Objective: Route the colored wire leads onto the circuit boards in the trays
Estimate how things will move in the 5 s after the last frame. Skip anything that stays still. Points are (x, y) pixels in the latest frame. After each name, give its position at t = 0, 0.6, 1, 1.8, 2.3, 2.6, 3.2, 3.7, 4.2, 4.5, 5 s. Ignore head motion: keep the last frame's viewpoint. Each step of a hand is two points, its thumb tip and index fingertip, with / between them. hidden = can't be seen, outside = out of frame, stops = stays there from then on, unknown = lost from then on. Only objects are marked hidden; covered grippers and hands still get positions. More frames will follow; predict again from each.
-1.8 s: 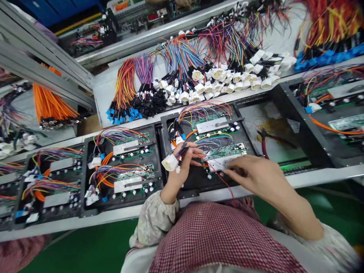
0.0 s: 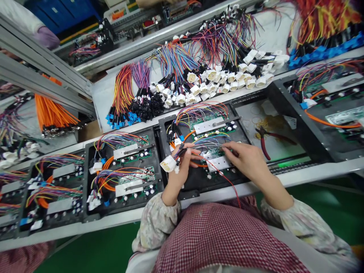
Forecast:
wire harness with white connector: (182, 155) (181, 155) (182, 154) (194, 152) (192, 148) (192, 147) (189, 150) (182, 161) stops
purple wire leads with black connectors: hidden hidden hidden hidden hidden hidden hidden hidden (193, 108) (218, 146) (232, 145)
left hand: (192, 149)/(193, 147) (191, 148)/(193, 147) (192, 149)/(194, 147) (188, 157)/(196, 147) (181, 159)/(192, 147) (188, 160)/(192, 148) (186, 155)/(187, 137) (150, 85)/(144, 84) (187, 110)/(189, 111) (193, 147)/(198, 142) (169, 136)/(171, 137)
right hand: (223, 149)/(220, 148) (224, 152)/(219, 152) (216, 151)/(214, 152) (262, 142)/(257, 141) (250, 145)/(246, 150) (250, 145)/(247, 149) (260, 144)/(258, 138) unknown

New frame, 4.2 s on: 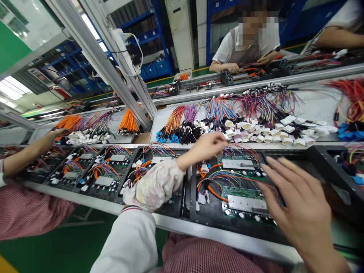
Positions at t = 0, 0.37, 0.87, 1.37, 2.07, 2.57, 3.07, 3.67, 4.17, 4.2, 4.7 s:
purple wire leads with black connectors: (227, 142) (243, 177) (258, 182) (183, 144) (186, 133) (188, 125) (223, 173) (226, 173) (231, 178) (232, 179) (228, 178)
left hand: (223, 142)/(224, 143) (221, 169)/(226, 168) (201, 157)/(202, 159) (178, 127)/(183, 124) (193, 124)/(190, 122) (188, 129)/(187, 133) (226, 172)/(218, 168) (230, 170)/(222, 168) (243, 181)/(232, 176) (243, 182)/(232, 177) (237, 180)/(228, 179)
right hand: (259, 183)/(260, 162) (255, 189)/(249, 184) (274, 196)/(264, 182) (194, 108)/(198, 114) (231, 109)/(233, 116) unknown

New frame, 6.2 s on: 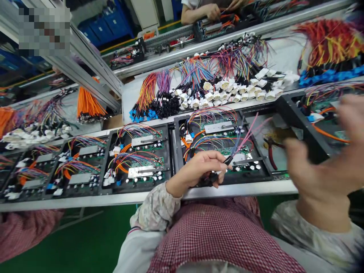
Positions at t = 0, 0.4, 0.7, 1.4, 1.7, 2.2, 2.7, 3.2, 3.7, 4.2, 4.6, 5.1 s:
purple wire leads with black connectors: (230, 158) (222, 167) (234, 160) (208, 152) (204, 148) (202, 148) (198, 145) stops
left hand: (232, 168)/(226, 168) (212, 148)/(216, 171) (217, 163)/(224, 146) (213, 149)/(215, 150) (205, 144)/(209, 145) (202, 142)/(206, 143) (200, 139)/(203, 140) (200, 141)/(204, 140) (200, 141)/(205, 141) (203, 142)/(206, 138) stops

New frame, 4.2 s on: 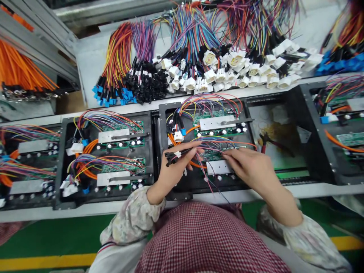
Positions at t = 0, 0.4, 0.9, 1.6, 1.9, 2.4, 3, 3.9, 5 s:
purple wire leads with black connectors: (195, 150) (193, 151) (193, 149) (193, 152) (193, 151) (193, 150) (192, 148) (199, 144) (184, 153)
left hand: (198, 150)/(202, 143) (197, 149)/(202, 144) (198, 149)/(202, 141) (199, 148)/(203, 144) (197, 147)/(202, 143) (197, 148)/(201, 145) (197, 148)/(201, 147) (182, 160)/(198, 147) (132, 94)/(131, 92)
right hand: (226, 157)/(223, 156) (225, 158)/(223, 157) (224, 160)/(225, 156) (225, 157)/(223, 158) (226, 160)/(226, 158) (223, 159)/(219, 157) (216, 158)/(214, 157) (253, 154)/(248, 153) unknown

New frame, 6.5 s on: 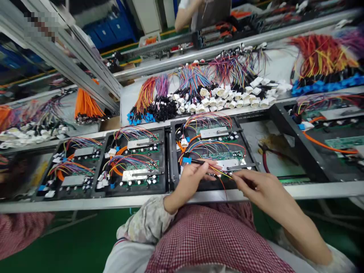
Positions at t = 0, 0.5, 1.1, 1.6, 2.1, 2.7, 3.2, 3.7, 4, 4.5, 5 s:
red and yellow wire lead with blue connector: (206, 164) (189, 156) (197, 158) (198, 158) (197, 157) (197, 159) (196, 161) (196, 161) (195, 161) (198, 163) (194, 162)
left hand: (213, 166)/(220, 167) (193, 153)/(194, 152) (203, 155)/(203, 151) (203, 156)/(203, 151) (200, 157)/(202, 153) (201, 161)/(203, 157) (200, 163)/(202, 159) (199, 163)/(201, 160) (198, 163)/(201, 160) (200, 163)/(204, 162) (196, 163)/(199, 161)
right hand: (232, 179)/(229, 184) (259, 152)/(260, 156) (252, 157)/(247, 156) (250, 160)/(250, 157) (261, 154)/(258, 155) (256, 154)/(253, 154) (254, 153)/(252, 154) (255, 153)/(252, 153) (254, 153)/(252, 154) (222, 165)/(219, 167) (210, 160)/(207, 161)

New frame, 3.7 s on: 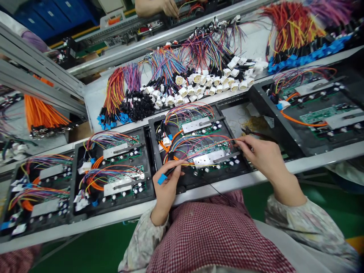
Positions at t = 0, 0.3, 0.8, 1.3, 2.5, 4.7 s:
red and yellow wire lead with blue connector: (180, 162) (179, 162) (181, 165) (179, 164) (186, 157) hidden
left hand: (181, 166)/(184, 163) (180, 166)/(183, 163) (183, 167)/(186, 165) (180, 166)/(183, 162) (181, 171)/(184, 163) (172, 176)/(168, 162)
right hand: (237, 142)/(236, 142) (237, 143)/(235, 142) (206, 163)/(205, 164) (195, 157)/(193, 157) (238, 145)/(236, 145) unknown

